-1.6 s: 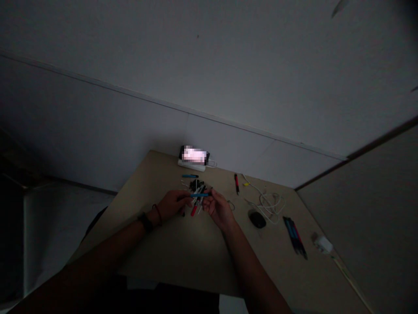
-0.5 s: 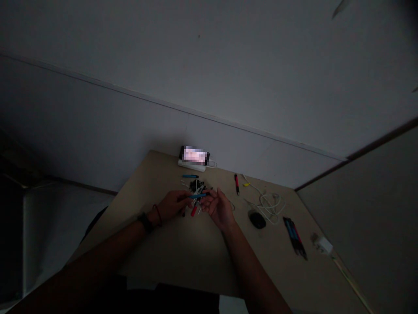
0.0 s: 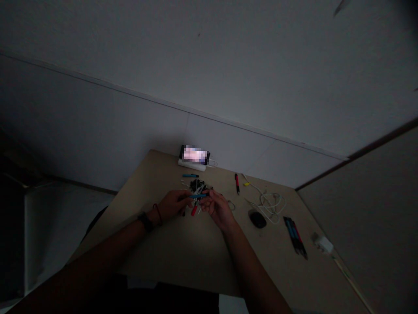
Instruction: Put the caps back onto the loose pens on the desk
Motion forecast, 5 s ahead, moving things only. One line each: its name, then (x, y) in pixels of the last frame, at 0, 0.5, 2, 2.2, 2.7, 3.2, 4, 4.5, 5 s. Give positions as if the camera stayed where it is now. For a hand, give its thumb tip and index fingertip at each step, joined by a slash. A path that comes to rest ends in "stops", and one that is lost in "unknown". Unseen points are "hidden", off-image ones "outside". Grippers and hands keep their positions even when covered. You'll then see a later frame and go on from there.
blue pen: (199, 196) (199, 197) (199, 196) (199, 196) (199, 197) (207, 193) (202, 194) stops
right hand: (211, 191)/(204, 193) (215, 188)/(204, 192) (210, 193)/(200, 194) (210, 192)/(200, 194) (210, 192)/(201, 194) (224, 187)/(209, 192) (200, 195)/(198, 194) (232, 185)/(231, 183) (227, 190)/(233, 188)

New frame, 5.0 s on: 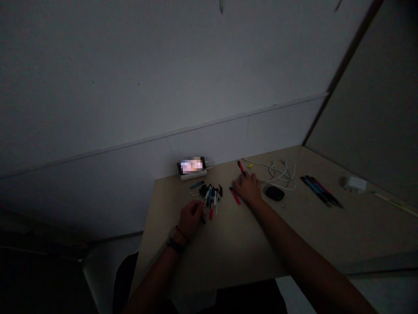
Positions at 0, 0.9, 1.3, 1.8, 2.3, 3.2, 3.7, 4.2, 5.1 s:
red pen with black grip: (241, 168) (215, 184) (203, 203) (201, 205) (203, 204) stops
left hand: (204, 205)/(204, 208) (201, 203)/(201, 200) (203, 206)/(203, 204) (201, 205)/(203, 204) (202, 208)/(203, 204) (201, 206)/(200, 202) (199, 204)/(201, 204) (194, 200)/(198, 210) (200, 205)/(201, 205)
right hand: (235, 182)/(239, 177) (221, 185)/(220, 183) (211, 197)/(210, 199) (211, 193)/(218, 204) (213, 190)/(222, 202) stops

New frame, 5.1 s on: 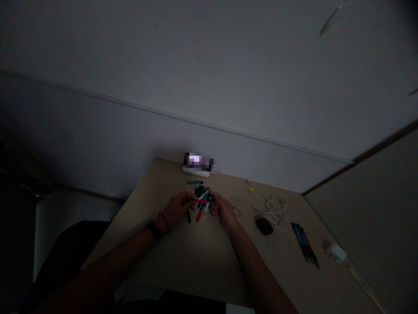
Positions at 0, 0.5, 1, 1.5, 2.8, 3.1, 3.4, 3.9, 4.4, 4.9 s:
red pen with black grip: (200, 201) (200, 200) (200, 200) (200, 200) (200, 201) (201, 201) (199, 199) (194, 202) (192, 203) (190, 199)
left hand: (197, 202)/(197, 202) (197, 200)/(196, 201) (197, 200)/(196, 201) (197, 201)/(196, 202) (196, 198)/(192, 208) (195, 197)/(188, 212) (192, 194)/(188, 209) (199, 207)/(200, 198) (199, 207)/(202, 201) (198, 202)/(199, 200)

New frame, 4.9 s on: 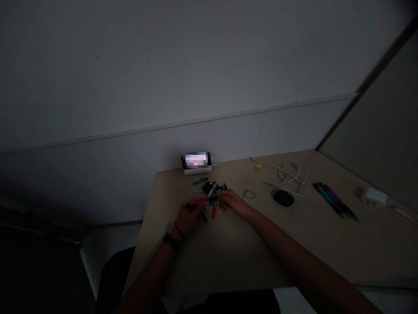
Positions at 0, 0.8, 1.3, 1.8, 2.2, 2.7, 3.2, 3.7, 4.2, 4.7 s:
red pen with black grip: (197, 201) (197, 201) (198, 201) (195, 200) (193, 197) (193, 197) (197, 200) (203, 200) (207, 201) (210, 201)
left hand: (205, 202)/(207, 199) (204, 201)/(206, 202) (204, 201)/(206, 205) (202, 200)/(204, 205) (198, 196)/(201, 201) (195, 194)/(198, 202) (203, 201)/(205, 198) (206, 204)/(204, 200) (206, 202)/(208, 206) (204, 201)/(209, 210)
right hand: (216, 192)/(221, 204) (215, 194)/(222, 205) (215, 193)/(219, 206) (216, 191)/(219, 203) (214, 194)/(215, 197) (214, 199)/(211, 196) (213, 196)/(216, 209) (217, 190)/(225, 204) stops

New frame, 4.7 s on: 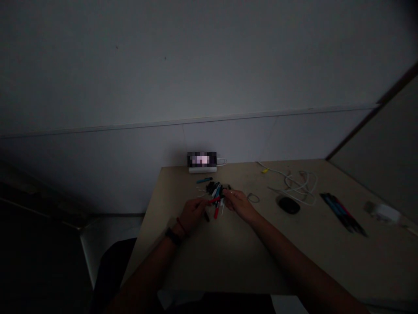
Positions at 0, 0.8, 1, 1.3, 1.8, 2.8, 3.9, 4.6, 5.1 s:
left hand: (208, 200)/(211, 209) (211, 202)/(211, 201) (210, 202)/(211, 202) (211, 202)/(212, 204) (206, 198)/(208, 208) (211, 205)/(211, 211) (205, 196)/(205, 207) (201, 194)/(202, 214) (201, 194)/(202, 214)

